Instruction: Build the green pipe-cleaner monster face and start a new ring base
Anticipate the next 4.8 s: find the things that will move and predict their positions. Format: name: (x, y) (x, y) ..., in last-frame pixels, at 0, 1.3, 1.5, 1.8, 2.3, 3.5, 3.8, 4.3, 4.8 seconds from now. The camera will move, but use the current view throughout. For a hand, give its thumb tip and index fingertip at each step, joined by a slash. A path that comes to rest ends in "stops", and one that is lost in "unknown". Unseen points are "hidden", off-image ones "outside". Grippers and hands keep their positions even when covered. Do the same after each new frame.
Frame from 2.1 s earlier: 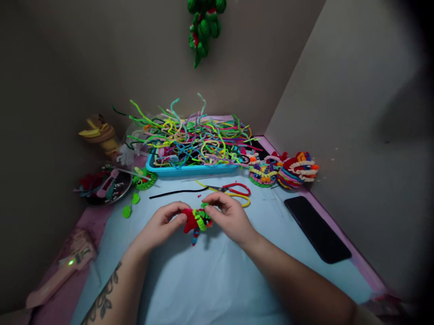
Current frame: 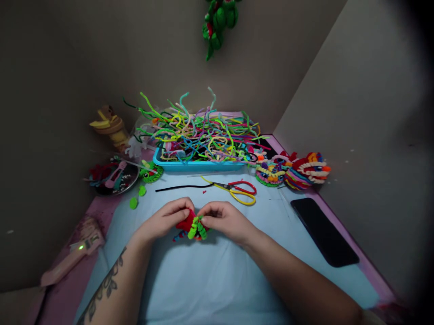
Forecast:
green and red pipe-cleaner monster face: (193, 227) (194, 239) (195, 240) (194, 240) (192, 234) (189, 224) (189, 224) (191, 229) (192, 236)
left hand: (192, 212)/(190, 218) (196, 227)/(192, 227) (196, 226)/(192, 227) (197, 227)/(193, 228) (194, 218)/(190, 222) (189, 207)/(185, 210) (190, 204)/(185, 208) (194, 209)/(189, 213) (196, 217)/(192, 219)
right hand: (199, 221)/(198, 219) (199, 231)/(199, 227) (199, 230)/(199, 227) (200, 232)/(200, 230) (198, 225)/(197, 222) (199, 224)/(200, 216) (198, 221)/(200, 216) (199, 214)/(200, 218) (195, 220)/(199, 226)

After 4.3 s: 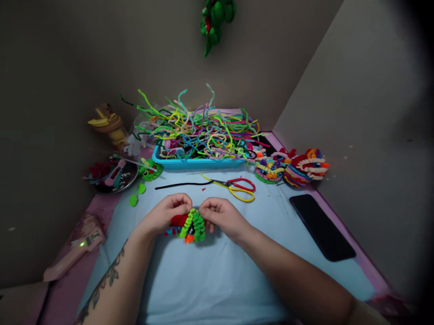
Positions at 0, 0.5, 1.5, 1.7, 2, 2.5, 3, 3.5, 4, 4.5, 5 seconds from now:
green and red pipe-cleaner monster face: (190, 225) (191, 232) (190, 227) (185, 211) (189, 202) (201, 190) (197, 191) (200, 195) (192, 189) (198, 192) (202, 187)
left hand: (193, 206)/(188, 210) (195, 214)/(191, 216) (193, 207)/(190, 210) (183, 196)/(183, 197) (184, 195)/(189, 189) (187, 201)/(190, 182) (187, 198)/(188, 180) (190, 200)/(192, 182) (182, 196)/(185, 183) (187, 196)/(191, 185) (197, 199)/(195, 182)
right hand: (198, 210)/(199, 214) (193, 216)/(198, 222) (198, 209)/(197, 217) (203, 205)/(197, 210) (200, 212)/(196, 203) (206, 201)/(206, 190) (211, 196)/(213, 190) (220, 196)/(215, 198) (213, 192)/(213, 195) (204, 200)/(207, 202) (207, 195)/(209, 197)

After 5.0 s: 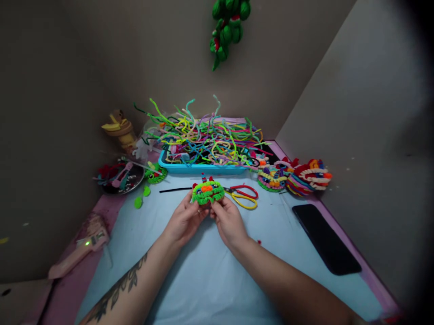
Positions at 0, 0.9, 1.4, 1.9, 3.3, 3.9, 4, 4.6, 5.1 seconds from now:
right hand: (211, 200)/(212, 202) (211, 204)/(208, 204) (210, 202)/(209, 202) (211, 201)/(210, 199) (212, 201)/(212, 202) (217, 198)/(214, 200) (215, 198)/(214, 200) (219, 196)/(217, 199) (211, 202)/(214, 199)

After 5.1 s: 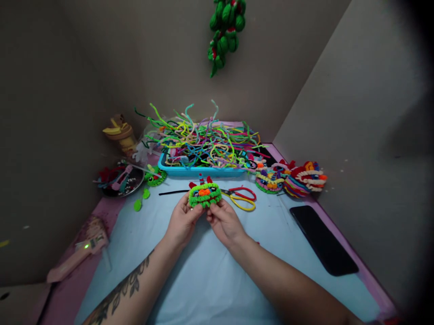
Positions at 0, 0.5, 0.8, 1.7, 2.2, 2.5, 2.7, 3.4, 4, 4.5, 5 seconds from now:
right hand: (210, 204)/(212, 201) (207, 206)/(210, 196) (206, 207)/(210, 197) (207, 206)/(209, 197) (205, 209)/(208, 197) (205, 208)/(208, 197) (205, 208)/(208, 197) (211, 205)/(208, 202) (211, 205)/(211, 201) (218, 200)/(211, 201) (217, 199)/(215, 201)

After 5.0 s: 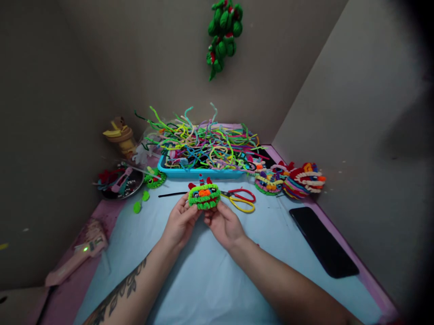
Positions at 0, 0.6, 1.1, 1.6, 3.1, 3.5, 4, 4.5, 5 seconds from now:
green and red pipe-cleaner monster face: (204, 195) (203, 196) (208, 196) (208, 196) (204, 199) (200, 200) (208, 203) (219, 213) (267, 205)
left hand: (198, 205)/(196, 191) (200, 207)/(194, 192) (202, 208)/(201, 195) (200, 209)/(199, 193) (191, 200)/(191, 190) (190, 198)/(194, 193) (201, 206)/(204, 194) (210, 217)/(214, 202) (207, 218)/(219, 204)
right hand: (217, 201)/(214, 203) (217, 197)/(219, 200) (218, 196)/(222, 197) (221, 198)/(225, 198) (214, 202)/(213, 196) (211, 205)/(210, 193) (219, 214)/(218, 190) (210, 230)/(239, 193) (267, 213)/(287, 189)

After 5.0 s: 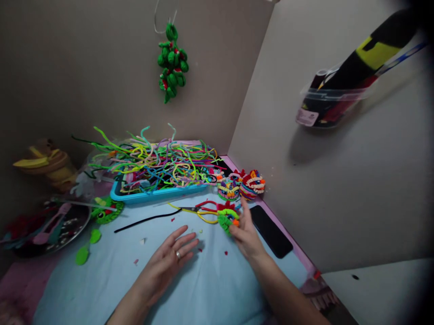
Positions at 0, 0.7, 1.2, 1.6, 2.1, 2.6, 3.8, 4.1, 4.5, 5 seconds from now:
green and red pipe-cleaner monster face: (229, 218) (234, 211) (231, 214) stops
scissors with red and yellow handles: (201, 210) (201, 210) (201, 210) (196, 213) (188, 207) (182, 207) stops
left hand: (176, 248)/(187, 228) (164, 237)/(173, 222) (160, 234)/(163, 225) (138, 232)/(138, 225) (135, 232)/(136, 227) (138, 231)/(139, 227) (123, 232)/(139, 218) (111, 230)/(127, 213) (134, 232)/(139, 224) (139, 232)/(143, 226)
right hand: (229, 225)/(242, 198) (238, 222)/(247, 196) (231, 218)/(246, 194) (211, 214)/(204, 212) (198, 210)/(195, 211) (197, 219)/(193, 217) (124, 227)/(117, 239) (175, 168)/(175, 169) (194, 160)/(193, 161) (192, 158)/(192, 159)

